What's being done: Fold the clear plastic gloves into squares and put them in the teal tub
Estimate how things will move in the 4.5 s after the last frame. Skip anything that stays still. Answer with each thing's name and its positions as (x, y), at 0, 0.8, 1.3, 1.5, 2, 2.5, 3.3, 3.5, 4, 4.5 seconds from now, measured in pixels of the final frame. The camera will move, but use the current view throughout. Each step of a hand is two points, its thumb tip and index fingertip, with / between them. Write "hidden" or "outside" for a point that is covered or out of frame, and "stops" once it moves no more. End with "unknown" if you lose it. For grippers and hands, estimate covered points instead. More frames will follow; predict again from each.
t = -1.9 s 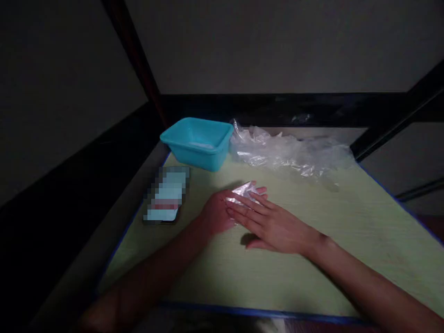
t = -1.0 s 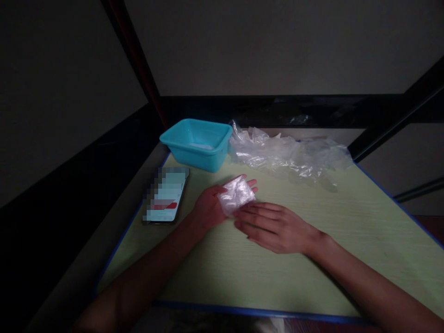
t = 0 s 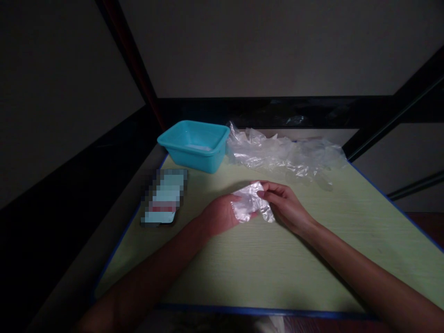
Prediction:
folded clear plastic glove: (251, 203) (246, 192) (248, 191) (249, 190) (249, 190) (248, 190) (246, 186) (246, 185) (240, 186) (244, 185)
right hand: (256, 194)/(262, 198) (254, 195)/(252, 182) (253, 197)/(251, 186) (253, 197)/(252, 182) (252, 200)/(249, 185) (255, 196)/(254, 185) (267, 183)/(271, 171) (262, 189)/(266, 166) (248, 203)/(245, 179) (250, 202)/(250, 176)

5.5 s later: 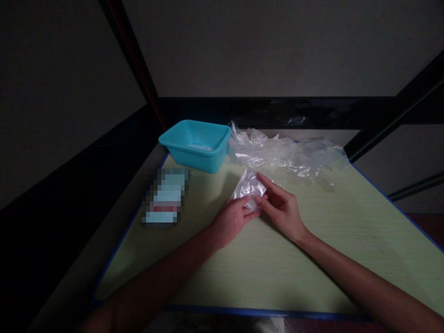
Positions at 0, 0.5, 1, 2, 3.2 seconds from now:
folded clear plastic glove: (249, 188) (249, 189) (250, 189) (260, 182) (279, 171)
left hand: (250, 197)/(259, 192) (250, 199)/(257, 196) (251, 198)/(256, 197) (247, 197)/(247, 198) (202, 174)/(197, 173)
right hand: (254, 198)/(254, 175) (254, 201)/(251, 177) (255, 200)/(253, 173) (264, 192)/(266, 169) (282, 182)/(284, 157)

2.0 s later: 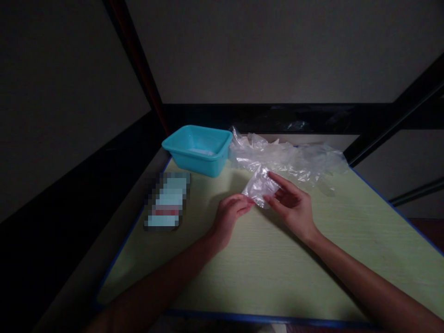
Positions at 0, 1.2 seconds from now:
folded clear plastic glove: (261, 187) (279, 176)
left hand: (248, 201)/(248, 202) (205, 179)/(200, 178)
right hand: (265, 196)/(267, 174) (283, 186)/(284, 162)

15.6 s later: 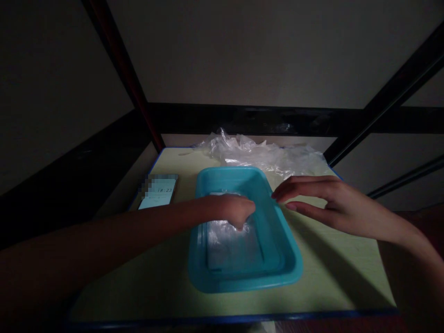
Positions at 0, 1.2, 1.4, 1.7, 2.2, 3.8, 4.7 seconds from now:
folded clear plastic glove: (230, 235) (233, 234) (231, 242) (234, 239) (240, 236) (235, 232) (234, 224)
left hand: (239, 230)/(242, 223) (247, 221)/(253, 217) (250, 235)/(255, 238) (240, 249)/(240, 266) (233, 254)/(233, 260) unknown
right hand: (287, 207)/(276, 209) (287, 211)/(273, 213) (286, 211)/(274, 213) (287, 212)/(275, 214) (269, 228)/(259, 245) (252, 255)/(258, 252) (228, 206)/(227, 206)

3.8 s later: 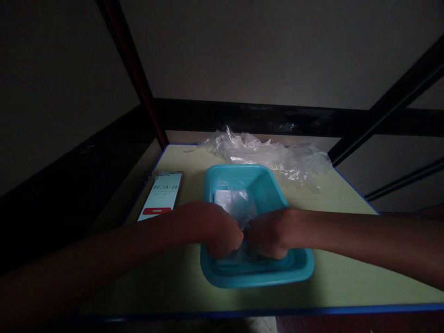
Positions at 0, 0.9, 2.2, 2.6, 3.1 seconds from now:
teal plastic tub: (252, 225) (252, 225) (252, 225) (250, 223) (216, 181)
right hand: (258, 252)/(264, 250) (234, 204)/(233, 204) (288, 214)/(308, 219) (296, 239)/(307, 258) (246, 174)/(256, 185)

